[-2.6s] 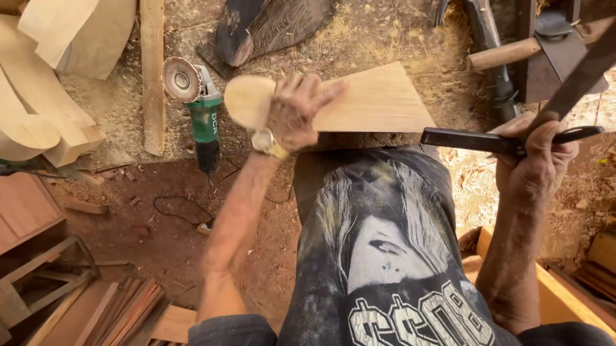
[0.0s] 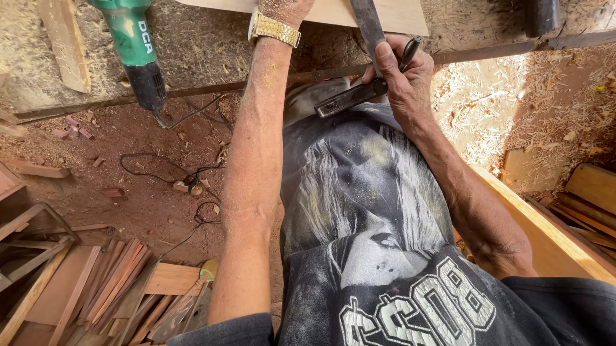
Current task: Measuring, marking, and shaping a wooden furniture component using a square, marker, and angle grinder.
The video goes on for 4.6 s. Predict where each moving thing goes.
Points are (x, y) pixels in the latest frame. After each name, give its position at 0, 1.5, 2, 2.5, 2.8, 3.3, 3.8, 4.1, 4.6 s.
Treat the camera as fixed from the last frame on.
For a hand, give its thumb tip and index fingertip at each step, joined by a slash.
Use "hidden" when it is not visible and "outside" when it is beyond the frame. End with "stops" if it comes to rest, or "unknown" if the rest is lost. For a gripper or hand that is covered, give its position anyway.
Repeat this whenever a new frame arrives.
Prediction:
pale wooden furniture leg with scroll end: (335, 8) outside outside outside outside outside outside outside outside
metal square with black handle: (377, 53) (383, 40) (380, 34) outside outside (367, 6) (368, 3) stops
pen with black cap: (408, 54) (421, 40) (417, 32) (412, 28) (414, 49) (427, 83) (428, 80) (429, 78) (427, 73)
left hand: outside (268, 16)/(261, 6) unknown
right hand: (381, 48)/(369, 47) (383, 30)/(373, 38) (380, 22)/(370, 30) (378, 12)/(370, 37) (387, 37)/(384, 56) (397, 74)/(394, 88) (399, 75)/(394, 87) (398, 73)/(395, 89) (396, 66)/(392, 84)

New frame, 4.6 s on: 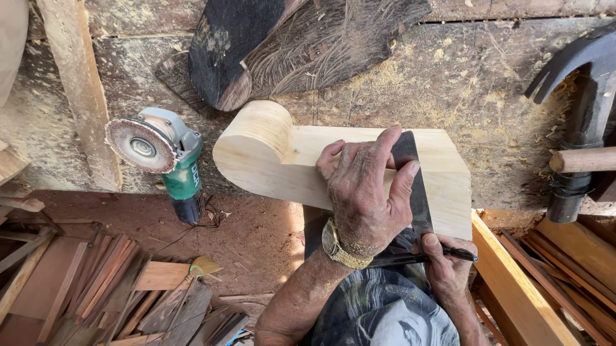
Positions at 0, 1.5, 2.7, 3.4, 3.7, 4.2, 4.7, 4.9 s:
pale wooden furniture leg with scroll end: (341, 169) (372, 251) (376, 227) (368, 235) (372, 231) (381, 209) (346, 259) (344, 255)
metal square with black handle: (421, 211) outside outside outside outside outside outside outside
pen with black cap: (454, 253) (551, 321) (484, 239) (499, 294) (515, 316) outside outside outside
left hand: (414, 166)/(396, 126) (437, 233)/(405, 174) (423, 216)/(418, 160) (426, 218)/(421, 156) (425, 217)/(418, 154) (343, 174)/(374, 151) (339, 205)/(367, 211) (333, 203)/(365, 210)
right hand: (427, 236)/(417, 240) outside/(556, 286) (482, 229)/(466, 214) (487, 273)/(469, 261) (485, 290)/(470, 278) outside/(600, 335) (582, 333)/(561, 344) (586, 328)/(562, 335)

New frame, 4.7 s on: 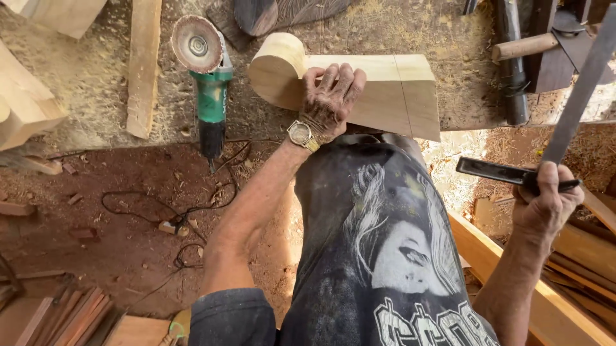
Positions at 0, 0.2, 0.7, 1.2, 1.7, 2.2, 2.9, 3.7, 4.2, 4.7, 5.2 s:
pale wooden furniture leg with scroll end: (351, 91) (352, 90) (355, 86) (366, 85) (371, 77) stops
metal square with black handle: (563, 135) (559, 124) (537, 122) (498, 88) (489, 58) stops
pen with black cap: (564, 185) (564, 176) (538, 160) (522, 103) (504, 133) hidden hidden (453, 168) (446, 139) (442, 119) (482, 128)
black and brown wooden template: (255, 12) (255, 12) (255, 12) (255, 12) outside outside (586, 150) (325, 66) (398, 131) (363, 100) (367, 97)
left hand: (341, 98)/(360, 71) (337, 100)/(358, 70) (337, 106)/(360, 59) (339, 112)/(362, 57) outside (358, 37)/(361, 44) (387, 101)/(368, 55) (367, 88)/(377, 56) (346, 171)/(377, 96) (323, 141)/(319, 77) (288, 131)/(297, 77)
right hand: (547, 166)/(540, 187) (545, 155)/(535, 173) (524, 139)/(512, 155) (499, 95)/(501, 101) (487, 132)/(490, 137) (366, 138)/(404, 107) outside (413, 162)/(446, 132) (402, 158)/(435, 114) (417, 133)/(431, 102) (435, 133)/(441, 96)

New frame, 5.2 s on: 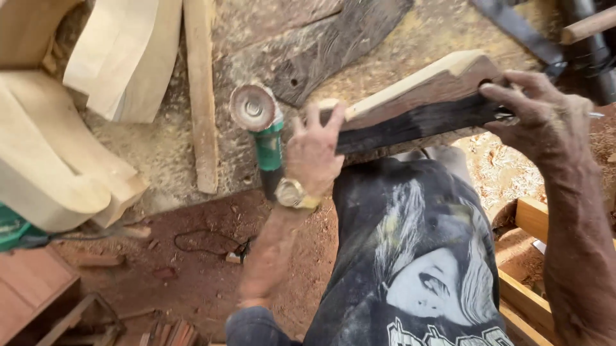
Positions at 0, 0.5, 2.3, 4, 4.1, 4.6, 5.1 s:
pen with black cap: (544, 116) (534, 116) hidden (514, 102) (506, 104) (505, 108) (606, 84)
black and brown wooden template: (414, 111) (416, 111) (343, 153) (392, 118) (393, 114) (407, 106) (423, 100)
left hand: (332, 151)/(335, 99) (331, 150)/(337, 105) (329, 170)/(269, 146) (315, 149)/(284, 127) (323, 147)/(319, 129) (353, 143)/(330, 125) (346, 143)/(335, 122)

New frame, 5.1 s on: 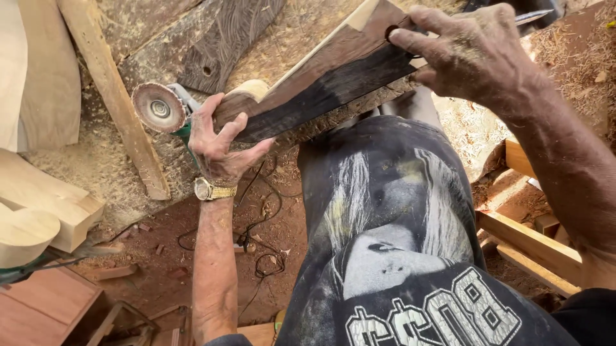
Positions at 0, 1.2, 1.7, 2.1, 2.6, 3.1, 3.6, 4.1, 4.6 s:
pen with black cap: (515, 21) (587, 6) outside (292, 58) (260, 82) (254, 82) (231, 80) (222, 73) (201, 71)
black and brown wooden template: (322, 79) (322, 76) (308, 82) (274, 102) (262, 107) (257, 107) (254, 103) (246, 104) (234, 112)
left hand: (268, 137)/(243, 119) (295, 111)/(251, 115) (286, 116)/(243, 120) (268, 120)/(227, 127) (262, 123)/(225, 126) (260, 122)/(225, 127) (258, 120)/(224, 127) (258, 123)/(221, 127) (246, 124)/(213, 126)
right hand: (421, 71)/(399, 36) outside outside (280, 68)/(280, 64) (251, 93)/(252, 88) (244, 93)/(249, 89) (223, 92)/(226, 88) (217, 88)/(217, 81) (199, 85)/(202, 80)

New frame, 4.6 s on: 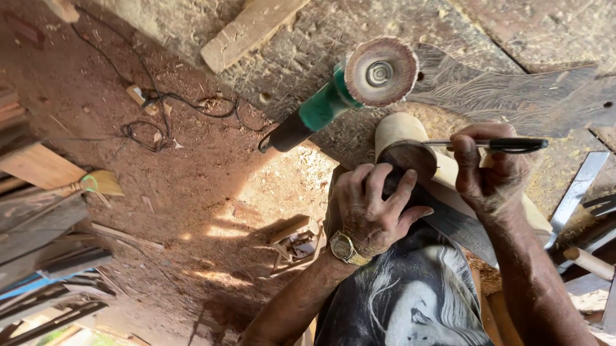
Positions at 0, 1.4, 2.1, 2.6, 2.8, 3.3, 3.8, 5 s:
pen with black cap: (486, 144) (475, 210) (495, 206) (487, 207) (510, 218) (508, 210) outside (559, 223)
black and brown wooden template: (448, 207) (442, 209) (453, 212) (453, 212) (455, 215) (458, 209) (467, 215) (471, 201)
left hand: (429, 211)/(412, 172) (424, 214)/(407, 174) (429, 209)/(410, 171) (430, 210)/(411, 170) (433, 213)/(412, 171) (437, 210)/(413, 169) (433, 208)/(414, 169) (429, 187)/(462, 191)
right hand: (460, 136)/(468, 140) (454, 189)/(463, 187) (473, 196)/(472, 189) (463, 199)/(469, 190) (483, 204)/(493, 201) (491, 201)/(490, 194) (610, 272)/(608, 268) (549, 208)/(551, 214)

